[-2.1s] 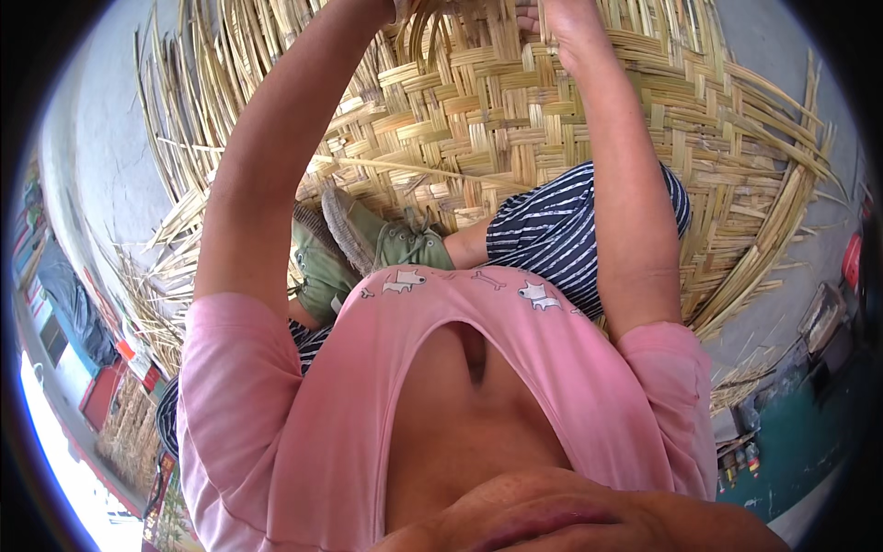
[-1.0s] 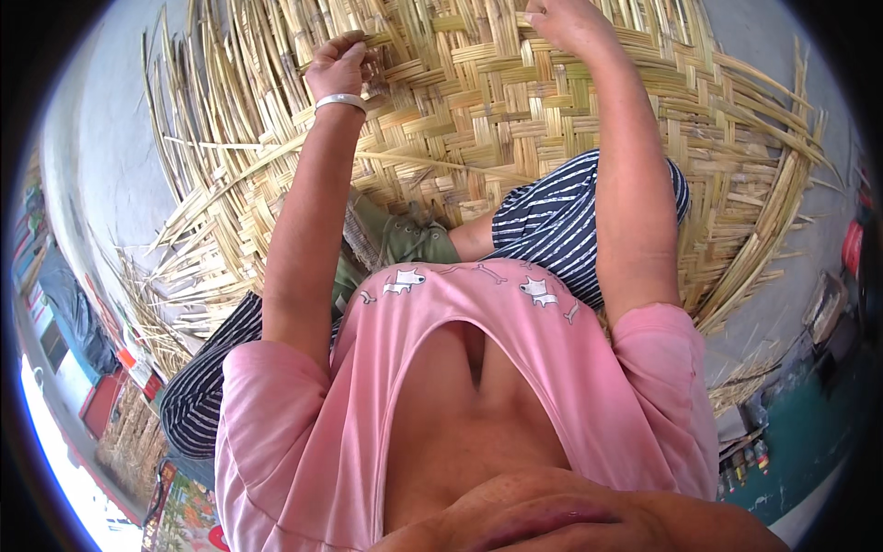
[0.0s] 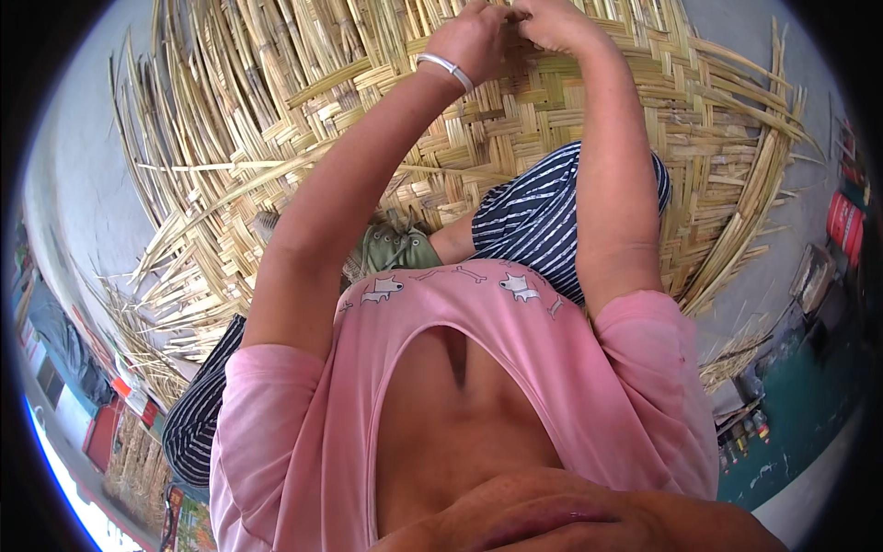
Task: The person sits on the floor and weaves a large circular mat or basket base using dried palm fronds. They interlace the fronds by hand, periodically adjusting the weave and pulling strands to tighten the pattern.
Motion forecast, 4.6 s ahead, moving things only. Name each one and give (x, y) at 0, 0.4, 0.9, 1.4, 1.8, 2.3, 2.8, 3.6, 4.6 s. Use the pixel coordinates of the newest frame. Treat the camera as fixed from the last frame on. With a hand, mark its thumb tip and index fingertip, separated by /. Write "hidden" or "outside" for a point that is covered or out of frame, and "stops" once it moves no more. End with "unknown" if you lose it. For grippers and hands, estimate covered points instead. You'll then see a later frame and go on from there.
left hand: (505, 37)/(512, 16) (519, 39)/(508, 32) (518, 21)/(507, 23) (488, 12)/(480, 11) (509, 27)/(501, 18) (496, 32)/(501, 16) (465, 61)/(475, 40) (331, 81)/(327, 83) outside/(326, 2)
right hand: (528, 29)/(519, 23) (539, 19)/(541, 22) outside outside outside outside (484, 12)/outside (421, 50)/(404, 42) (350, 71)/(367, 53)

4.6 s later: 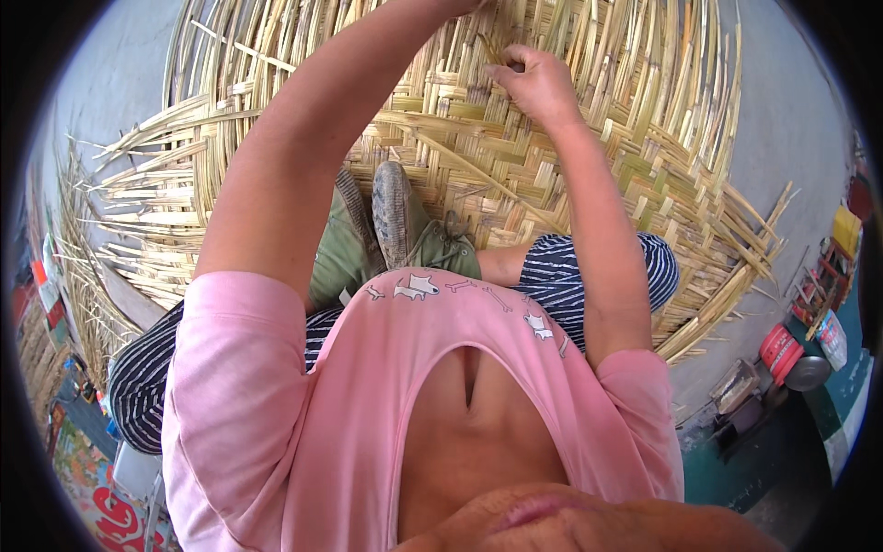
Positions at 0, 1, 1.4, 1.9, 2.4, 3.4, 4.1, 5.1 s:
long yellow-green palm strip: hidden hidden hidden hidden hidden (365, 85) (345, 83) (371, 90)
thin pale palm strip: (469, 167) (469, 167) (469, 167) (469, 167) (469, 167) hidden hidden (368, 131)
left hand: outside (469, 30)/(461, 28) (456, 36)/(454, 34) (435, 56)/(449, 47) (417, 77)/(431, 51) (310, 73)/(275, 65) (265, 61)/(264, 50) (337, 94)/(342, 87)
right hand: (484, 69)/(499, 61) (475, 62)/(491, 69) (465, 71)/(473, 58) (477, 63)/(478, 53) (481, 86)/(471, 71) (423, 114)/(429, 114) (450, 115)/(459, 112) (422, 139)/(410, 125)

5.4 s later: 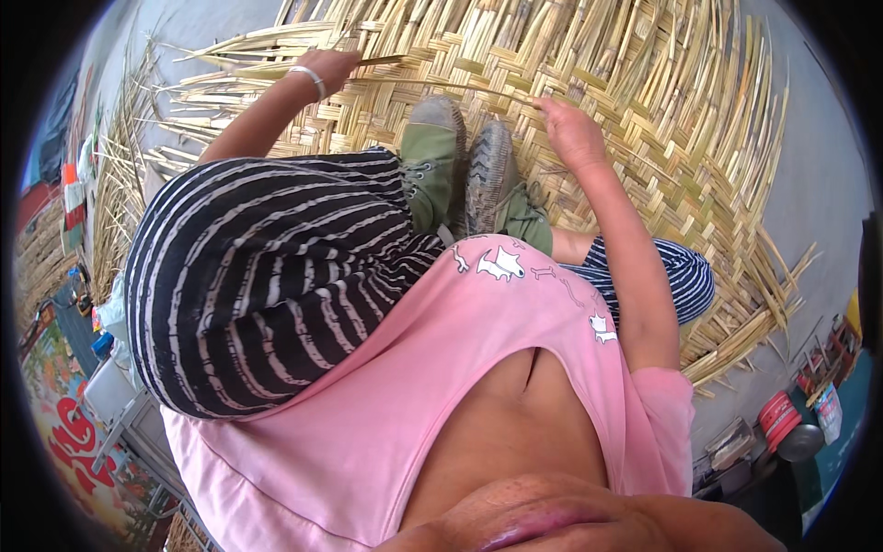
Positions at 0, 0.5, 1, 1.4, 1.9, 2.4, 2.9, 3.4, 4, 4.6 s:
long yellow-green palm strip: (375, 61) (361, 18) (375, 35) (386, 48) (399, 64) (406, 51) (395, 66) (400, 62) (398, 68) hidden
thin pale palm strip: (448, 86) (400, 85) stops
left hand: (345, 69)/(348, 66) (366, 17)/(369, 26) (471, 23)/(474, 20) (493, 14)/(482, 6) outside outside outside (462, 2)/outside (459, 5)/(467, 7) outside
right hand: (545, 116)/(533, 105) (519, 108)/(517, 99) (548, 29)/(545, 20) (547, 22)/(552, 21) (536, 16)/(527, 15) (552, 21)/(557, 27) (527, 6)/(530, 6) (517, 2)/(519, 10) (525, 9)/(530, 7) outside

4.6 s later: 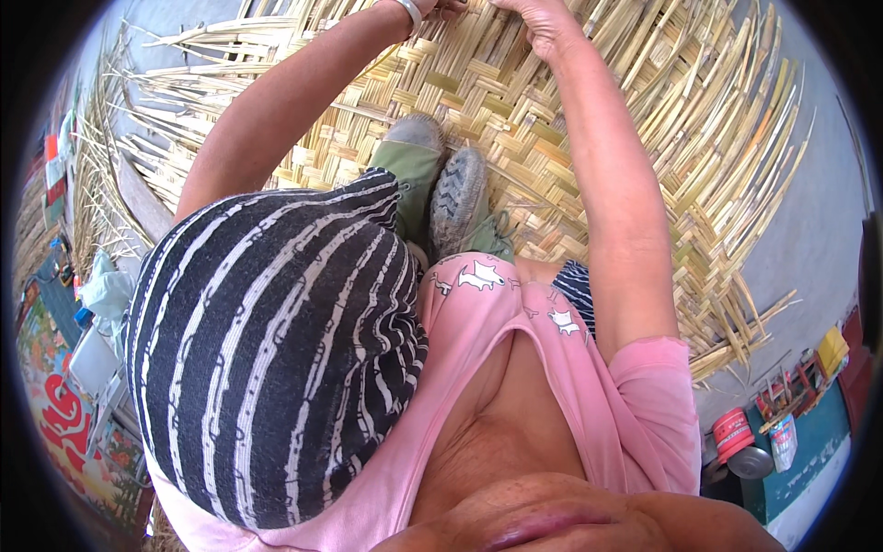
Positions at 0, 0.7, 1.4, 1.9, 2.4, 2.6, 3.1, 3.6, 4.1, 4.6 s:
long yellow-green palm strip: hidden hidden (363, 11) (421, 29) (417, 25) (411, 28) (414, 29) (411, 27) (390, 22) (427, 24)
left hand: outside (477, 8)/(472, 12) (462, 38)/(457, 32) (536, 89)/(533, 82) (543, 68)/(534, 62) (538, 67)/(528, 61) (531, 77)/(532, 73) (516, 68)/(535, 57) (479, 99)/(519, 78) outside
right hand: outside (535, 2)/outside (554, 87)/(554, 77) (570, 83)/(575, 72) (582, 49)/(600, 35) (568, 51)/(567, 44) (565, 68)/(567, 68) (561, 94)/(572, 73) (547, 119)/(552, 75) (543, 87)/(538, 74)

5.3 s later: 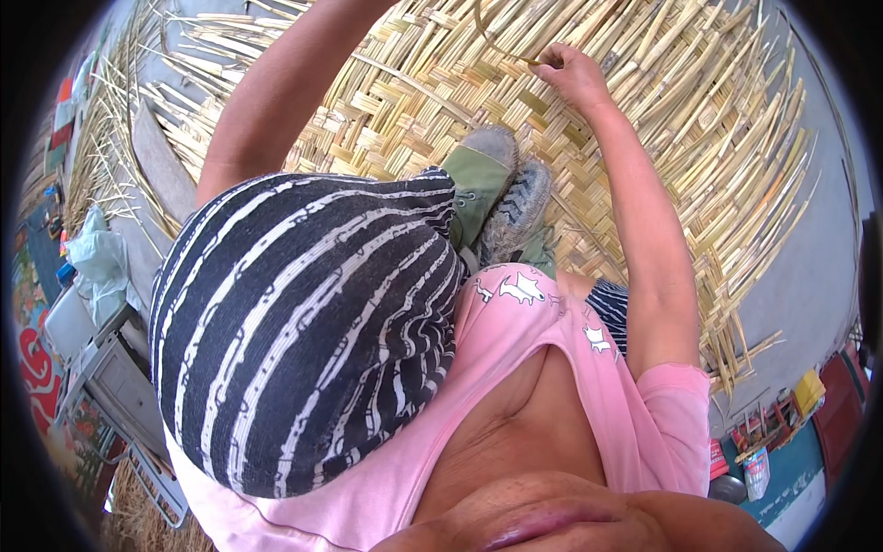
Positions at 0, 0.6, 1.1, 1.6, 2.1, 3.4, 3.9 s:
long yellow-green palm strip: (486, 34) (564, 34) (570, 41) (554, 42) hidden hidden hidden
left hand: outside (504, 3)/outside (557, 15)/(537, 18) (558, 27)/(559, 26) (461, 3)/outside outside outside
right hand: (534, 67)/(541, 62) (549, 60)/(555, 56) (550, 64)/(556, 59) (539, 61)/(542, 53) (543, 61)/(546, 49) (459, 9)/(467, 15) (464, 11)/(475, 22)

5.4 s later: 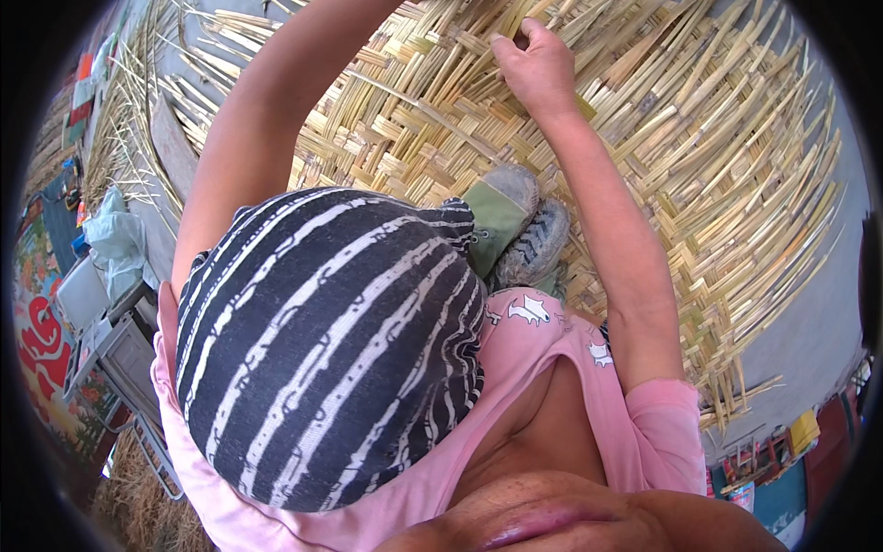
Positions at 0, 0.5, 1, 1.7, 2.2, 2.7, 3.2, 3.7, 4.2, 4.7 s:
left hand: outside outside outside outside outside outside outside outside outside (445, 38)/(450, 8)
right hand: (493, 36)/(503, 40) (500, 29)/(504, 18) (488, 22)/(488, 12) (492, 33)/(493, 30) (492, 29)/(499, 29) (490, 28)/(498, 26) (491, 31)/(496, 23) (478, 48)/(480, 30) (477, 48)/(486, 34) (483, 46)/(492, 43)

